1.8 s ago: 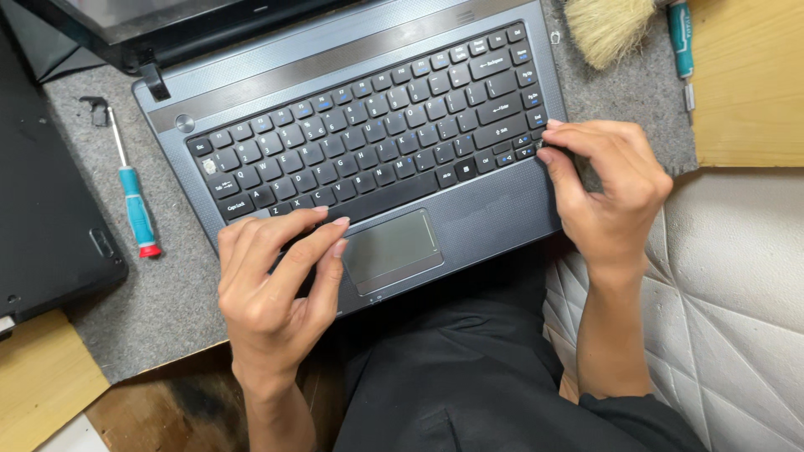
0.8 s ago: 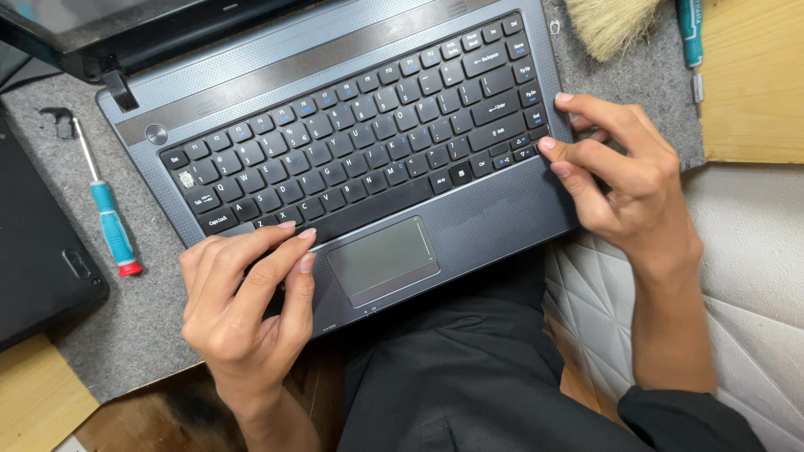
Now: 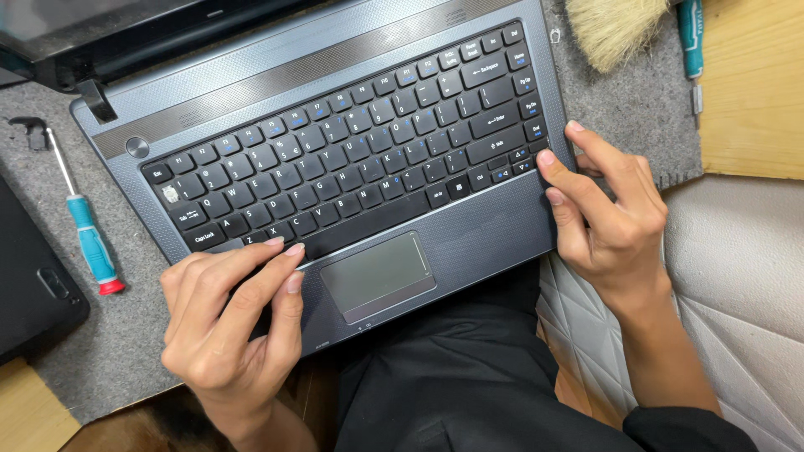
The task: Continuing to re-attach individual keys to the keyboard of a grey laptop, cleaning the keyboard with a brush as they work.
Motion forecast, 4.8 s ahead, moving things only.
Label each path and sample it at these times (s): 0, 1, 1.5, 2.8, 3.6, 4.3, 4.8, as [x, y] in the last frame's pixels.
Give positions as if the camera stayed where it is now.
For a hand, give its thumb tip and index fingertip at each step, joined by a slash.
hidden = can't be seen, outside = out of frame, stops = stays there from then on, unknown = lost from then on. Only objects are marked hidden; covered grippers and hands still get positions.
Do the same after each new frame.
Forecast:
small black arrow keycap: hidden [539, 158] [543, 153] [518, 226] [522, 230] [535, 185] [543, 156]
left hand: [290, 266]/[301, 263] [292, 270]/[303, 265] [291, 269]/[301, 265] [512, 238]/[516, 237] [522, 239]/[515, 255] [498, 226]/[511, 185] [502, 234]/[503, 187]
right hand: [559, 187]/[545, 167] [562, 155]/[557, 157] [559, 149]/[560, 143] [526, 231]/[557, 223] [514, 249]/[534, 246] [525, 232]/[510, 237] [563, 157]/[553, 169]

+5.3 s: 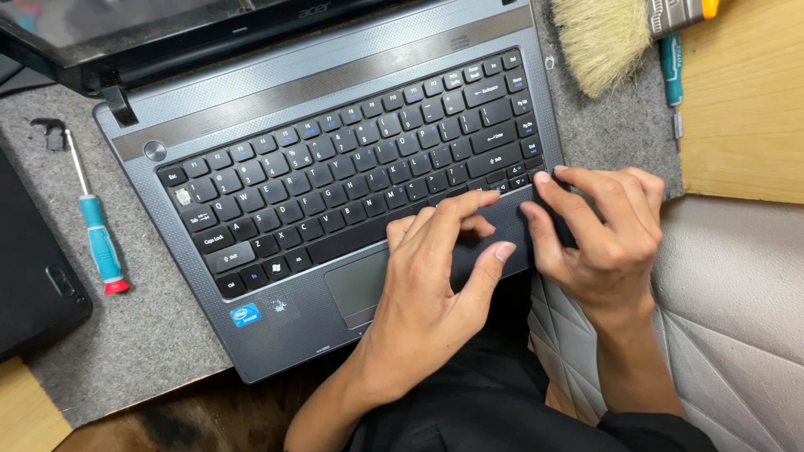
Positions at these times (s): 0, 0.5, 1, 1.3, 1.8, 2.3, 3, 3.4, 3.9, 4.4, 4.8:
small black arrow keycap: [534, 176] [535, 174] [536, 171] [551, 172] [555, 166] [536, 173] [535, 174] [580, 131] [579, 134] stops
tiny white plastic key hinge clip: [549, 63] [549, 63] [549, 63] [549, 63] [549, 63] [549, 63] [549, 63] [549, 63] [548, 64] [558, 159] [567, 166]
left hand: [507, 256]/[501, 207] [507, 266]/[501, 219] [474, 280]/[476, 239] [475, 283]/[475, 246] [476, 283]/[477, 247] [477, 283]/[478, 247] [478, 282]/[480, 249] [476, 282]/[477, 249] stops
right hand: [535, 197]/[541, 190] [533, 194]/[536, 200] [543, 177]/[547, 173] [557, 176]/[560, 196] [565, 177]/[569, 156] [553, 180]/[545, 175] [548, 200]/[551, 178] [593, 138]/[593, 128] [554, 66]/[554, 65] [573, 155]/[582, 159] [570, 169]/[577, 175]

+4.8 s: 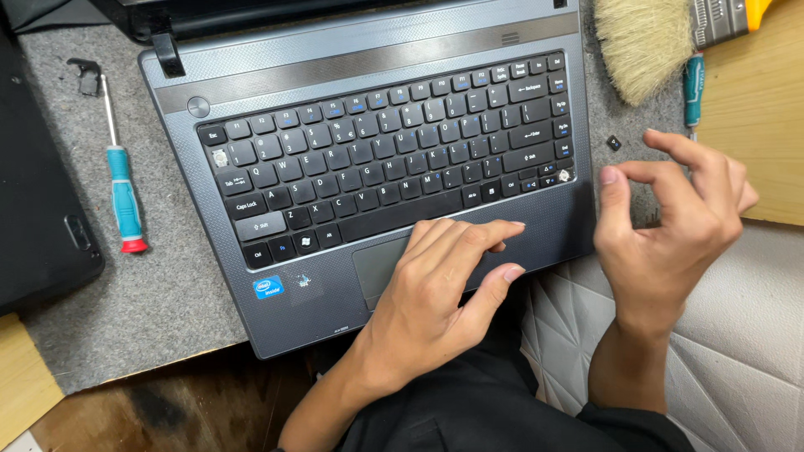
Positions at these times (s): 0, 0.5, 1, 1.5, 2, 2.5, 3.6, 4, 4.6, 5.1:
small black arrow keycap: [613, 143] [613, 143] [613, 143] [613, 143] [613, 143] [613, 143] [613, 143] [614, 146] [566, 178] [566, 176]
tiny white plastic key hinge clip: [604, 168] [565, 175] [567, 177] [566, 179] [568, 175] [564, 175] [567, 176] [567, 176] hidden hidden
right hand: [605, 171]/[611, 178] [577, 178]/[571, 180] [581, 181]/[576, 178] [578, 183]/[578, 174] [596, 165]/[579, 167] [585, 176]/[573, 174] [645, 167]/[659, 137] [622, 151]/[616, 156] [583, 179]/[576, 181] [579, 193]/[573, 187]

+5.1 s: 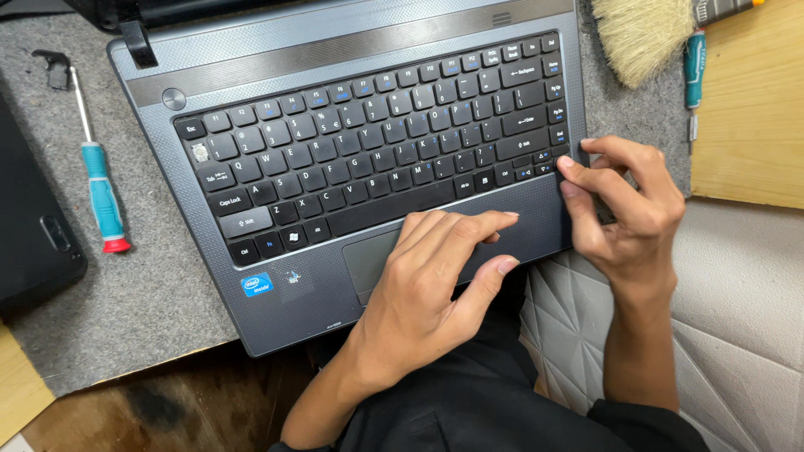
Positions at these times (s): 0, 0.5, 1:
right hand: [573, 181]/[567, 174] [588, 169]/[566, 173] [577, 164]/[577, 170]

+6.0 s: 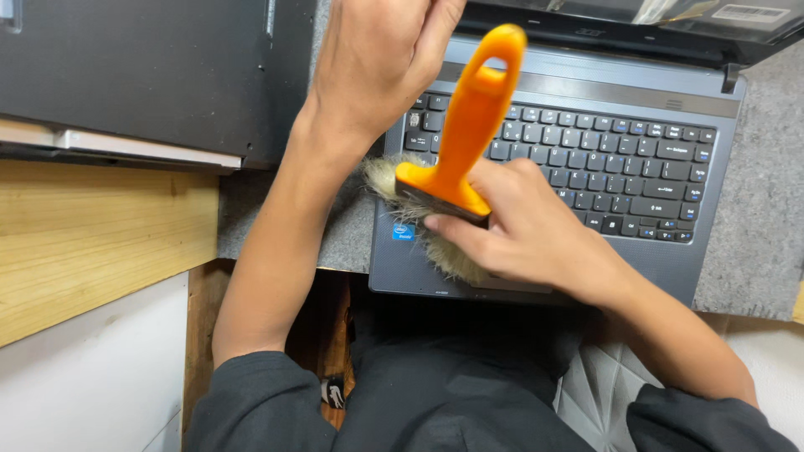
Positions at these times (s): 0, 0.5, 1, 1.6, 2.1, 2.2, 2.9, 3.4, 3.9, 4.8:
paintbrush with orange handle: [452, 169] [527, 101] [761, 101] [786, 162] stops
black A keycap: hidden hidden hidden [509, 70] [474, 134] [463, 167] [476, 150] [491, 149] [448, 164] hidden
right hand: [447, 204]/[430, 162] [513, 132]/[540, 101] [713, 140]/[741, 105] [683, 190]/[748, 158] [495, 142]/[489, 153] [482, 151]/[480, 162] [488, 161]/[493, 152] [517, 158]/[506, 172] [468, 162]/[463, 171] [454, 183]/[454, 185]

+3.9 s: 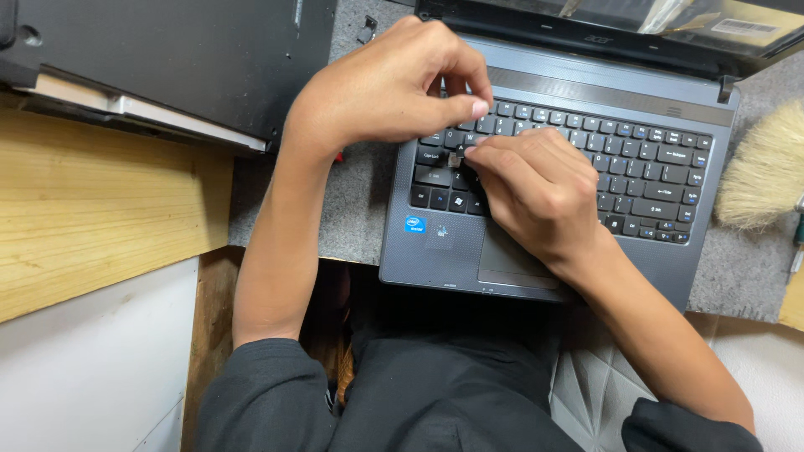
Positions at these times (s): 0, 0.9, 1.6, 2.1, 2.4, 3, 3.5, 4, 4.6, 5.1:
paintbrush with orange handle: [765, 168] [765, 168] [765, 168] [765, 168] [793, 167] [543, 106] [510, 176] [802, 134] [774, 137] [774, 137]
black S keycap: [473, 161] [473, 161] [473, 161] [468, 155] [421, 171] [421, 163] [423, 173] [449, 174] [481, 175] [465, 161]
left hand: [477, 113]/[478, 124] [443, 157]/[463, 100] [450, 150]/[464, 109] [469, 163]/[460, 170] [426, 180]/[424, 178] [423, 173]/[423, 177] [424, 183]/[419, 188] [438, 172]/[457, 158] [476, 187]/[475, 189] [454, 166]/[467, 162]
right hand: [480, 154]/[474, 163] [463, 176]/[463, 177] [490, 158]/[482, 162] [635, 138]/[641, 133] [792, 173]/[788, 196] [516, 135]/[541, 95] [477, 204]/[491, 167] outside [494, 180]/[485, 181] [482, 164]/[477, 170]

